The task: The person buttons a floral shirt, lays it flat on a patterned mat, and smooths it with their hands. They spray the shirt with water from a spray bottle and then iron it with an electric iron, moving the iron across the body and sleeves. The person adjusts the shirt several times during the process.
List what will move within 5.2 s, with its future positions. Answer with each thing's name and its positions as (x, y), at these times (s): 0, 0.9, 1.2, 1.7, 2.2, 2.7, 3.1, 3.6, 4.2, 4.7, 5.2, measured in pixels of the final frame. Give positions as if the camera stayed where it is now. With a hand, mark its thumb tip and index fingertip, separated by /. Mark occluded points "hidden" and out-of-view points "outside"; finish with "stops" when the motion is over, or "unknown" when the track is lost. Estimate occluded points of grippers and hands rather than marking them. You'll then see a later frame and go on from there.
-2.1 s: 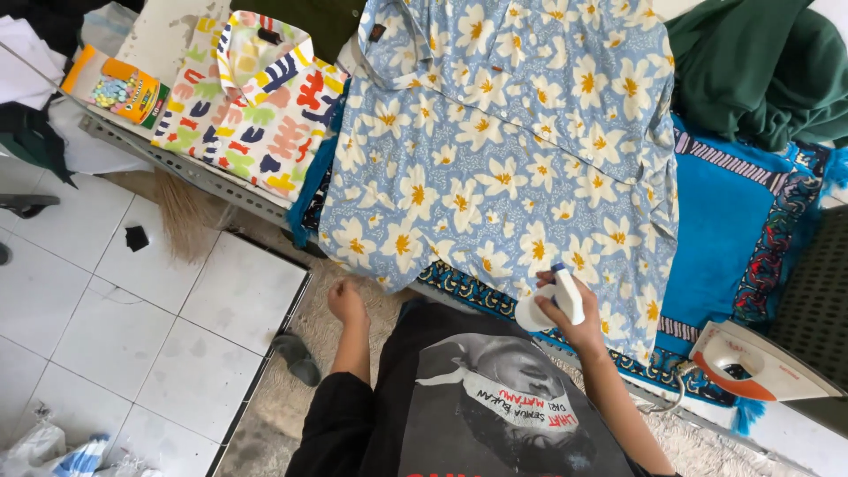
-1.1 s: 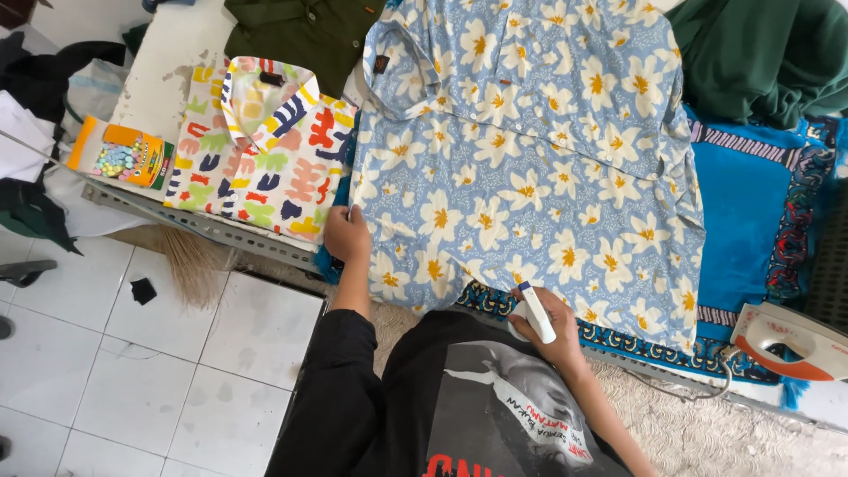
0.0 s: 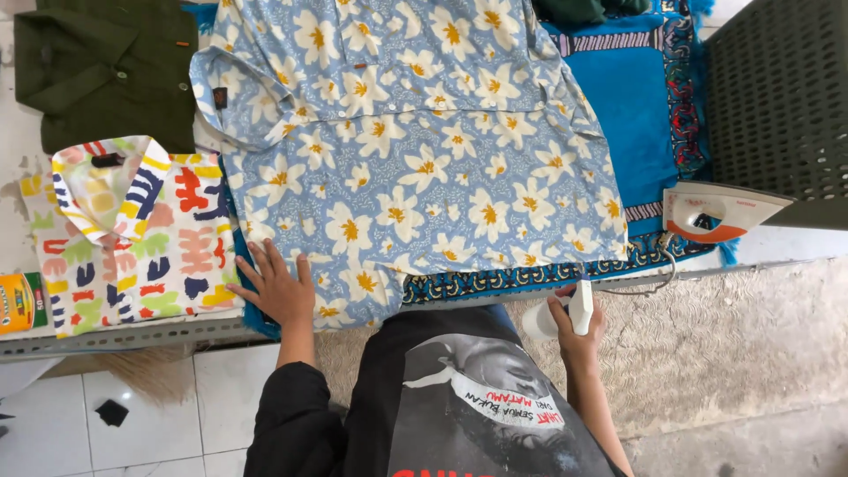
blue floral shirt: (411, 117) (413, 124) (413, 124) (422, 116) (412, 112) (413, 118) (417, 116) (438, 115) (417, 114) (390, 117) (396, 114)
white spray bottle: (559, 315) (490, 317) (487, 319) (509, 326) (563, 329) (606, 312) (634, 310) (629, 298) (684, 131) (691, 126) (691, 126)
left hand: (300, 256)/(267, 239) (378, 319)/(365, 288) (298, 275)/(292, 262) (261, 154)/(255, 155) (215, 256)/(197, 248) (379, 322)/(389, 291) (376, 336)/(383, 305) (458, 217)/(464, 205) (562, 93)/(569, 85) (567, 74)/(570, 59) (594, 46)/(599, 49)
right hand: (547, 299)/(561, 291) (472, 324)/(473, 310) (466, 326)/(463, 312) (493, 329)/(496, 312) (555, 320)/(563, 311) (594, 297)/(604, 287) (622, 299)/(631, 291) (611, 295)/(624, 277) (673, 114)/(717, 113) (587, 230)/(609, 205) (591, 233)/(608, 206)

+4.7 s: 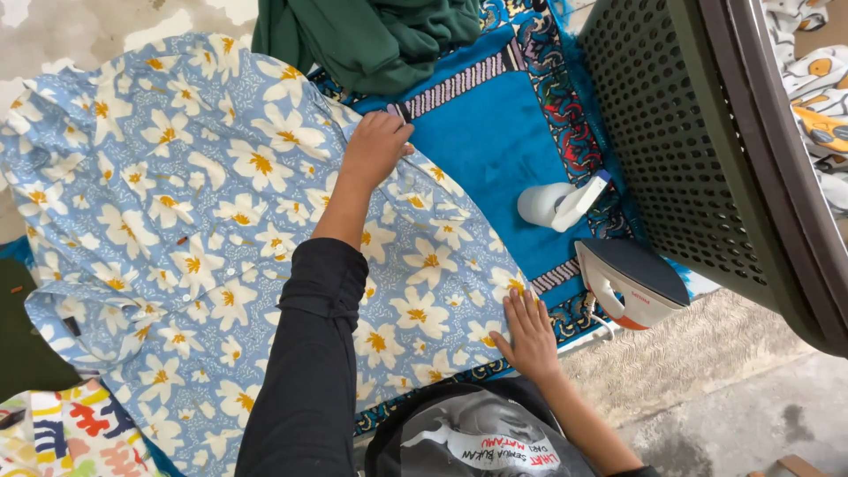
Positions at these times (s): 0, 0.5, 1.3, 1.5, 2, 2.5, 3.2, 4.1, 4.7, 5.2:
blue floral shirt: (245, 265) (247, 264) (252, 263) (251, 265) (258, 265) (260, 273) (259, 271) (268, 273) (267, 276) (270, 282)
left hand: (414, 150)/(411, 131) (433, 108)/(438, 111) (468, 184)/(466, 173) (466, 169)/(460, 165) (476, 215)/(485, 189) (495, 310)/(501, 286) (509, 300)/(535, 291) (520, 269)/(524, 264) (531, 269)/(525, 265) (516, 309)/(515, 287)
right hand: (486, 332)/(503, 298) (492, 334)/(505, 296) (492, 337)/(506, 299) (492, 338)/(510, 300) (511, 347)/(528, 313) (544, 333)/(555, 326) (556, 332)/(565, 319) (545, 332)/(557, 330) (560, 330)/(563, 333) (535, 332)/(549, 311)

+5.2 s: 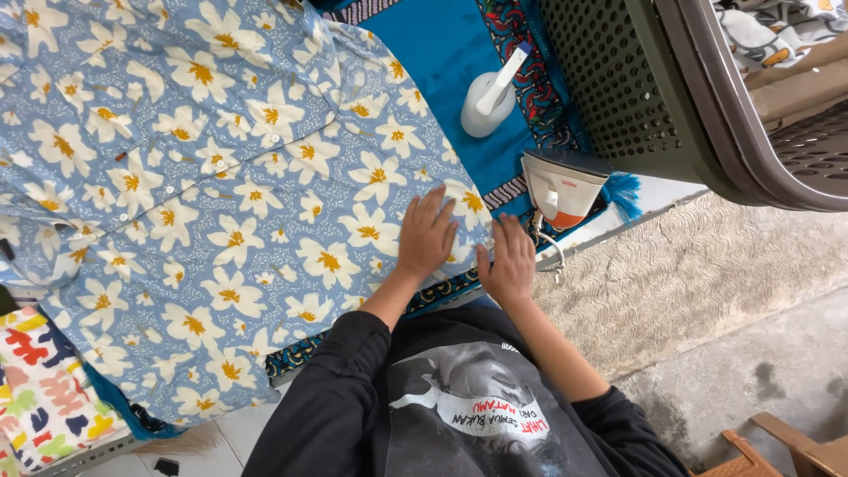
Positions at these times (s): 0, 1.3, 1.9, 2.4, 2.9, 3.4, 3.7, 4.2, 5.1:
blue floral shirt: (199, 183) (197, 188) (206, 187) (194, 204) (191, 194) (163, 233) (142, 258) (143, 259) (156, 234)
white and orange electric iron: (562, 188) (562, 188) (562, 188) (562, 188) (530, 229) (313, 330) (283, 343) (270, 356) (308, 325)
left hand: (457, 218)/(456, 197) (421, 94)/(411, 87) (352, 274)/(343, 251) (265, 381)/(234, 384) (251, 401)/(267, 400) (227, 433)/(235, 436) (208, 450)/(208, 451) (208, 451)/(204, 447) (204, 443)/(201, 436)
right hand: (478, 245)/(492, 222) (444, 271)/(448, 228) (456, 280)/(456, 245) (536, 243)/(591, 237) (520, 250)/(540, 249) (314, 339)/(306, 315) (288, 351)/(277, 332) (278, 361)/(263, 347) (321, 326)/(316, 312)

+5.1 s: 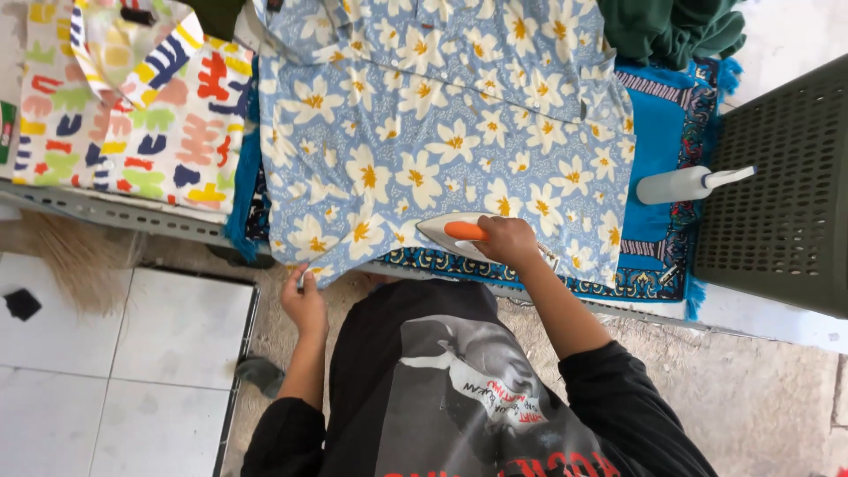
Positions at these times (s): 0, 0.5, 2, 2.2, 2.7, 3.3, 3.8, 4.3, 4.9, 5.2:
white and orange electric iron: (464, 236) (507, 194) (512, 223) (531, 260) (557, 145) (535, 246) (612, 163) (580, 233) (601, 219) (598, 268)
left hand: (308, 272)/(305, 264) (307, 273)/(288, 265) (455, 231)/(455, 195) (454, 231)/(461, 198) (453, 232)/(459, 199) (460, 231)/(464, 198) stops
right hand: (477, 242)/(486, 229) (507, 196)/(518, 188) (525, 235)/(526, 223) (543, 272)/(548, 264) (563, 148)/(572, 139) (546, 256)/(557, 253) (618, 163)/(627, 161) (588, 238)/(596, 240) (611, 222)/(620, 223) (604, 271)/(612, 273)

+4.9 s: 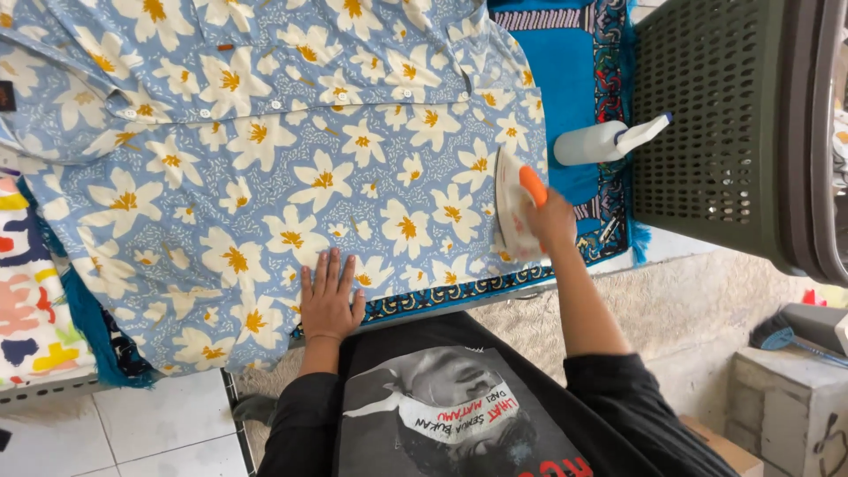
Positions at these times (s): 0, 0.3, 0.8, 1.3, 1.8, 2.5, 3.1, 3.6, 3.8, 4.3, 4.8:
white and orange electric iron: (521, 201) (531, 254) (529, 148) (491, 240) (500, 163) (519, 140) (363, 175) (215, 192) (305, 177) (504, 169) (380, 260)
left hand: (361, 288)/(355, 253) (361, 289)/(355, 254) (360, 290)/(353, 255) (362, 288)/(350, 256) (362, 290)/(339, 256) (355, 287)/(328, 253) (181, 314)/(147, 290) (178, 320)/(139, 296) (184, 318)/(141, 294) (184, 316)/(149, 292) (187, 315)/(152, 292)
right hand: (530, 205)/(542, 199) (537, 257)/(547, 252) (535, 149)/(543, 142) (509, 248)/(506, 236) (505, 170)/(508, 157) (524, 140)/(530, 136) (366, 177)/(376, 168) (226, 206)/(239, 183) (311, 186)/(327, 168) (508, 167)/(518, 168) (383, 273)/(389, 256)

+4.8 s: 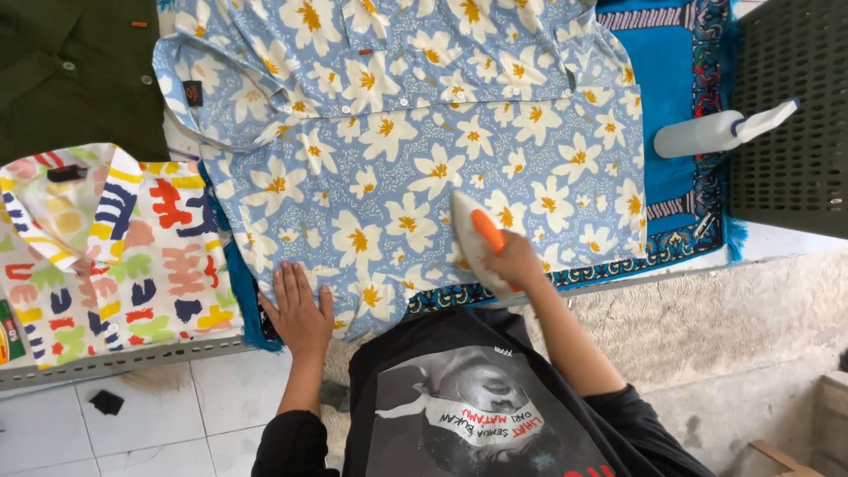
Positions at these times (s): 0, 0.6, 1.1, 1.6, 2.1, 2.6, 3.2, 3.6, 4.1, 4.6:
white and orange electric iron: (485, 244) (598, 222) (530, 264) (430, 207) (355, 246) (312, 207) (291, 216) (283, 178) (387, 154) (306, 209)
left hand: (323, 285)/(296, 262) (366, 291)/(348, 262) outside/(609, 437) (425, 414)/(431, 385) (274, 329)/(260, 322) (261, 292)/(269, 297) (253, 294)/(264, 297) stops
right hand: (489, 256)/(492, 242) (598, 229)/(607, 224) (536, 279)/(537, 267) (440, 215)/(447, 198) (370, 252)/(370, 235) (322, 213)/(323, 193) (301, 226)/(307, 205) (290, 187)/(299, 165) (388, 161)/(401, 145) (321, 221)/(325, 204)

